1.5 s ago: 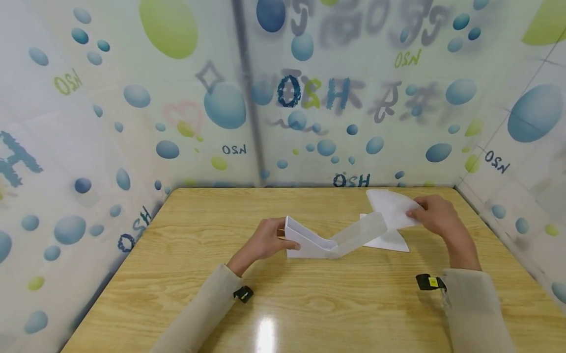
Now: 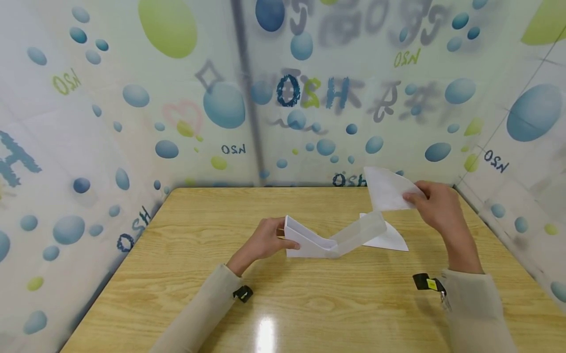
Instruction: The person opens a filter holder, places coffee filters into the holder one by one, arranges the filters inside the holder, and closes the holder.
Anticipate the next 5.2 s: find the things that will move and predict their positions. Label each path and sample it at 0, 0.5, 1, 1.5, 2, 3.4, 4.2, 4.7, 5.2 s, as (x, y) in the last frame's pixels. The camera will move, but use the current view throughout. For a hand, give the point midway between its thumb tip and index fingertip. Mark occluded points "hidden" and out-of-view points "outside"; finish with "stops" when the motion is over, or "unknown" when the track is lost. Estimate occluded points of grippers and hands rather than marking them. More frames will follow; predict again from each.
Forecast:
white fan-shaped coffee filter: (387, 190) (383, 187) (375, 187) (367, 190) (363, 192) (352, 195) (342, 201) (337, 202) (333, 204)
right hand: (403, 193) (399, 191) (390, 192) (381, 194) (377, 197) (364, 201) (356, 210) (353, 212) (348, 213)

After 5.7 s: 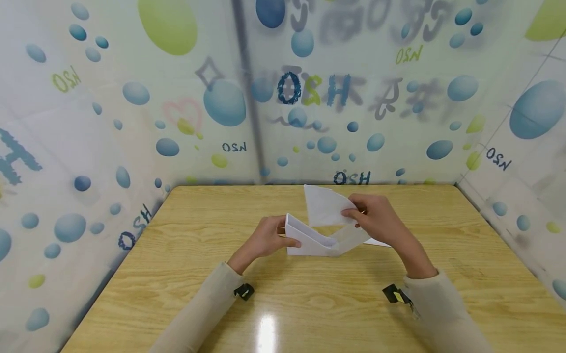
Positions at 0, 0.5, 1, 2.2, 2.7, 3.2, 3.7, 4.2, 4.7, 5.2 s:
white fan-shaped coffee filter: (325, 206) (319, 210) (313, 209) (305, 219) (305, 220) (306, 224) (306, 227) (305, 229) (304, 231) (304, 233)
right hand: (342, 215) (337, 217) (327, 217) (319, 226) (318, 228) (317, 228) (322, 231) (319, 234) (316, 236) (316, 239)

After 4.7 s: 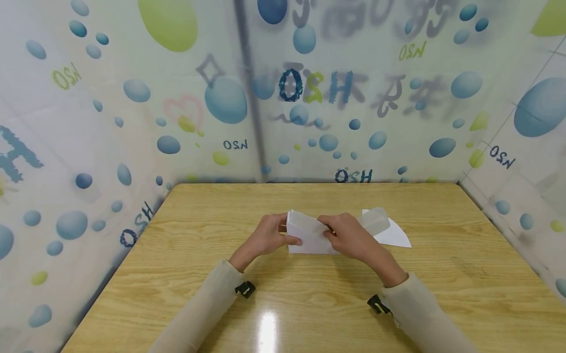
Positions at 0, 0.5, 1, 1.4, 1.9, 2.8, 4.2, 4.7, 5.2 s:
right hand: (318, 235) (318, 238) (315, 238) (316, 239) (312, 240) (308, 240) (313, 231) (326, 217) (348, 200)

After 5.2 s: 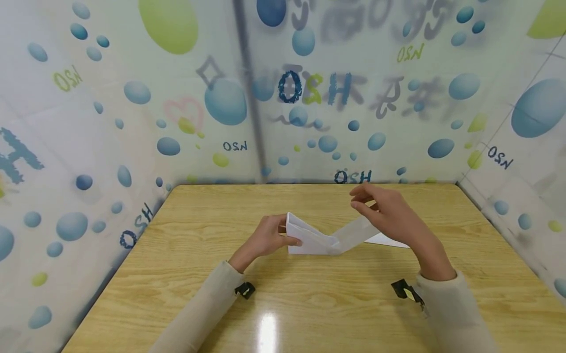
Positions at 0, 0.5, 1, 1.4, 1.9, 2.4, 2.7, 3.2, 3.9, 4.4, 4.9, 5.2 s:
white fan-shaped coffee filter: (381, 239) (381, 239) (381, 239) (381, 239) (381, 239) (381, 239) (385, 233) (385, 233) (386, 233) (388, 232) (389, 230) (389, 226)
right hand: (347, 200) (373, 189) (389, 192) (389, 204) (392, 217) (393, 225) (393, 228) (392, 230) (391, 230) (394, 229) (399, 223) (403, 221)

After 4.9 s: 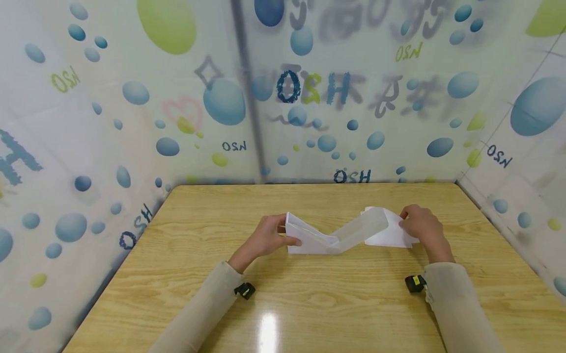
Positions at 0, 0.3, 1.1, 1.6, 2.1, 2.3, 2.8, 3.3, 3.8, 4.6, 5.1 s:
white fan-shaped coffee filter: (388, 229) (389, 226) (389, 215) (390, 208) (391, 202) (390, 201) (389, 194) (387, 191) (384, 190) (379, 189) (378, 188)
right hand: (399, 223) (402, 220) (402, 210) (403, 206) (405, 202) (405, 201) (406, 197) (405, 193) (401, 192) (397, 190) (396, 190)

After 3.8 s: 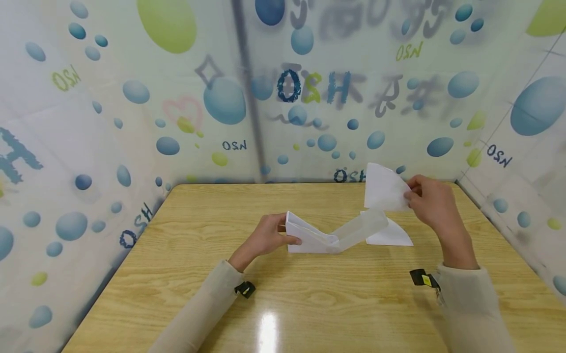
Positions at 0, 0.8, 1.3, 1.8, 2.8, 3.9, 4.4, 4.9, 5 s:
white fan-shaped coffee filter: (384, 189) (379, 188) (378, 187) (372, 187) (362, 187) (350, 187) (341, 193) (334, 197) (333, 198)
right hand: (402, 191) (397, 189) (396, 189) (391, 188) (381, 187) (368, 188) (358, 192) (350, 197) (349, 198)

